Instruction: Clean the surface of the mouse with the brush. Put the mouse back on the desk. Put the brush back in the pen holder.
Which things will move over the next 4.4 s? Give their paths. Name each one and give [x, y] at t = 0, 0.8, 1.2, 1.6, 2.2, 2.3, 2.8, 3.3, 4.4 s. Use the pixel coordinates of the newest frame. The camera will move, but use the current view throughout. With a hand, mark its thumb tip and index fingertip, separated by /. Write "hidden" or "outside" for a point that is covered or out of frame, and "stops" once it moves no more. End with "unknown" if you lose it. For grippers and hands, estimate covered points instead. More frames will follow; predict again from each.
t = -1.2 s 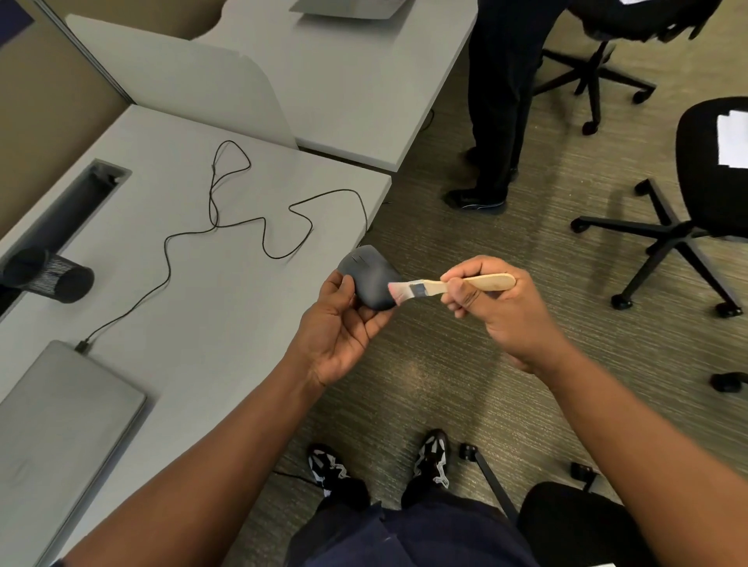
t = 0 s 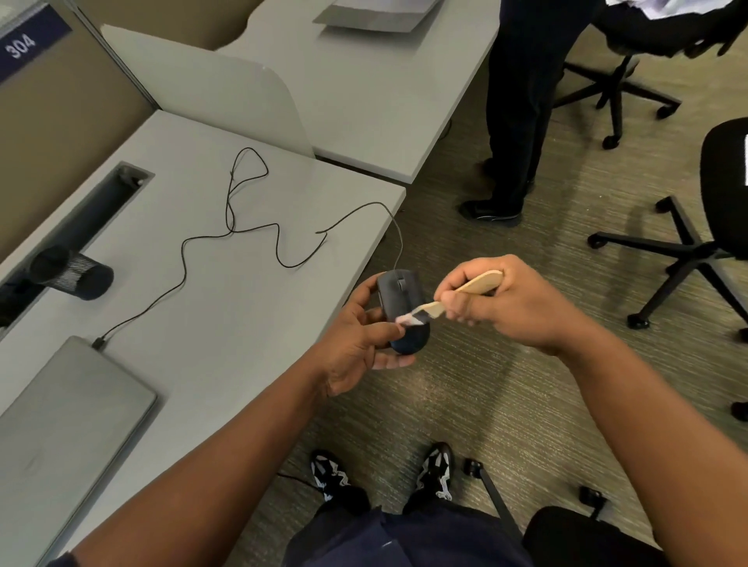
black wired mouse: [403, 310] [357, 314] [306, 315] [278, 312] [267, 257] [267, 243] [265, 234] hidden [240, 241]
small wooden-handled brush: [451, 299] [425, 287] [337, 308] [306, 311] [295, 263] [294, 250] [290, 242] [198, 216] [53, 255]
left hand: [405, 333]/[394, 279] [351, 311]/[343, 289] [305, 314]/[300, 299] [270, 309]/[274, 302] [255, 269]/[265, 264] [256, 259]/[265, 255] [256, 245]/[259, 240] [169, 299]/[155, 290] [115, 398]/[75, 354]
right hand: [447, 300]/[443, 305] [398, 289]/[388, 295] [303, 339]/[321, 296] [280, 333]/[287, 298] [277, 277]/[283, 246] [277, 266]/[284, 236] [273, 257]/[280, 228] [171, 197]/[177, 207] [51, 264]/[51, 258]

